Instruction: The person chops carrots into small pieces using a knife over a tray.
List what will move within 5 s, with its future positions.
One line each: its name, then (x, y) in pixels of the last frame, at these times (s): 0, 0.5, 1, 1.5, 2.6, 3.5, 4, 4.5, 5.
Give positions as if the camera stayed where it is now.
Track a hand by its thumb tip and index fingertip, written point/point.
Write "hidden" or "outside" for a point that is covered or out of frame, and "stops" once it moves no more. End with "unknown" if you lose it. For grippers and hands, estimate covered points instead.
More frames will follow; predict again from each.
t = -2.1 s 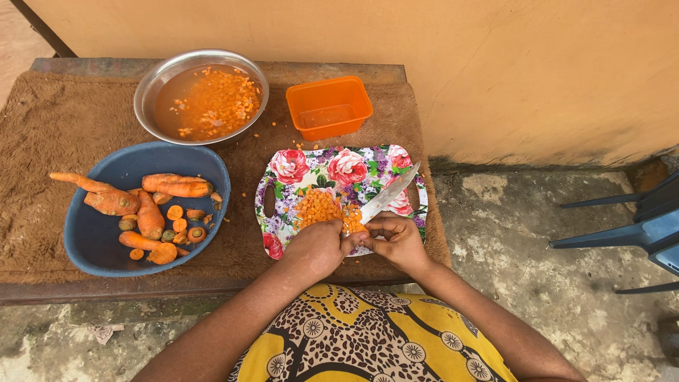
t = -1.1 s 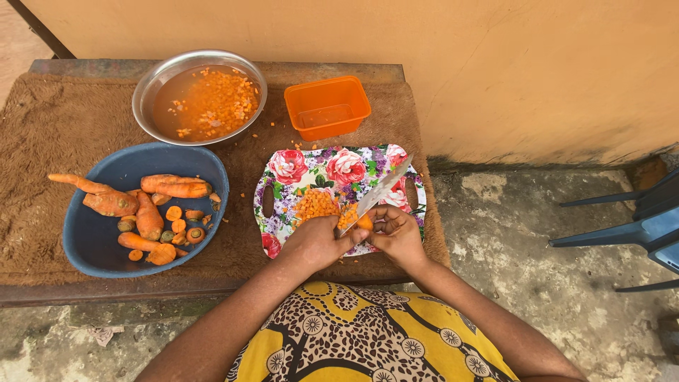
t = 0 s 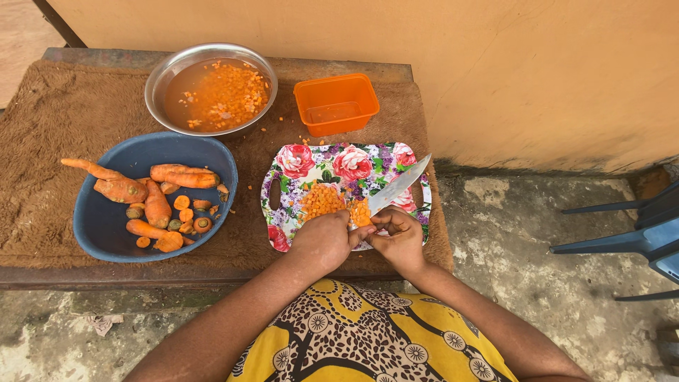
large knife with blue handle: (380, 199) (378, 202) (383, 204) (376, 201) (379, 200) (373, 203) (378, 197) (363, 194) (376, 193)
small peeled carrot piece: (365, 221) (364, 223) (368, 219) (365, 226) (365, 222) (388, 216) (418, 219) hidden hidden
left hand: (372, 233)/(340, 229) (366, 232)/(340, 231) (372, 228)/(343, 234) (376, 243)/(339, 229) (365, 232)/(336, 230) (369, 236)/(336, 227) (370, 202)/(349, 211) (353, 210)/(333, 205) (374, 208)/(345, 200)
right hand: (368, 232)/(372, 220) (367, 234)/(368, 222) (369, 229)/(374, 217) (373, 240)/(367, 219) (367, 234)/(366, 226) (379, 227)/(381, 207) (398, 211)/(409, 201) (398, 220)/(389, 211) (384, 225)/(391, 217)

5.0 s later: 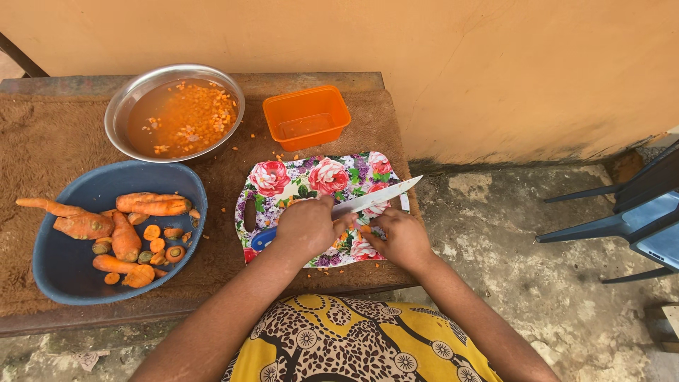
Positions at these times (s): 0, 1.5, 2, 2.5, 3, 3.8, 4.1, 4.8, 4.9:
large knife with blue handle: (353, 206) (321, 235) (328, 234) (322, 234) (323, 247) (329, 248) (331, 244) (308, 226) (293, 223)
small peeled carrot piece: hidden hidden hidden hidden (375, 235) hidden hidden (364, 223) (357, 226)
left hand: (352, 222)/(323, 216) (286, 274)/(311, 232) (295, 271)/(320, 230) (287, 268)/(313, 229) (290, 281)/(315, 241) (291, 280)/(325, 240) (292, 277)/(326, 238) (299, 261)/(301, 216) (294, 252)/(287, 214)
right hand: (366, 237)/(373, 228) (354, 226)/(365, 222) (355, 225)/(364, 224) (364, 222)/(366, 217) (357, 237)/(362, 231) (362, 234)/(365, 231) (362, 235)/(365, 234) (343, 231)/(342, 225) (343, 234)/(340, 223)

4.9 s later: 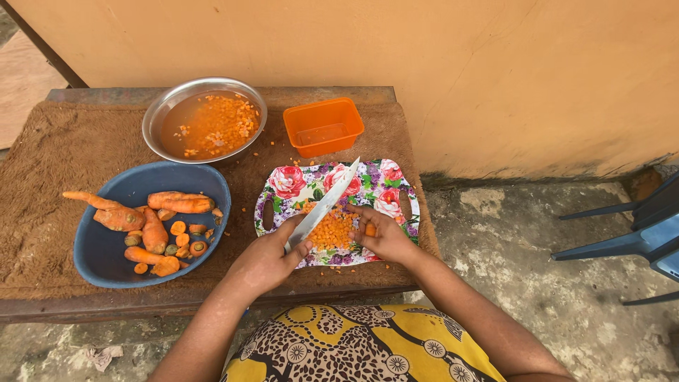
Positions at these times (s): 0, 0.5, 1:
large knife with blue handle: (311, 221) (334, 221) (364, 224)
small peeled carrot piece: (370, 229) (351, 230) (358, 247)
left hand: (311, 247)/(306, 212) (341, 266)/(311, 240) (363, 274)/(329, 238)
right hand: (356, 237)/(354, 226) (360, 240)/(356, 227) (364, 251)/(353, 240)

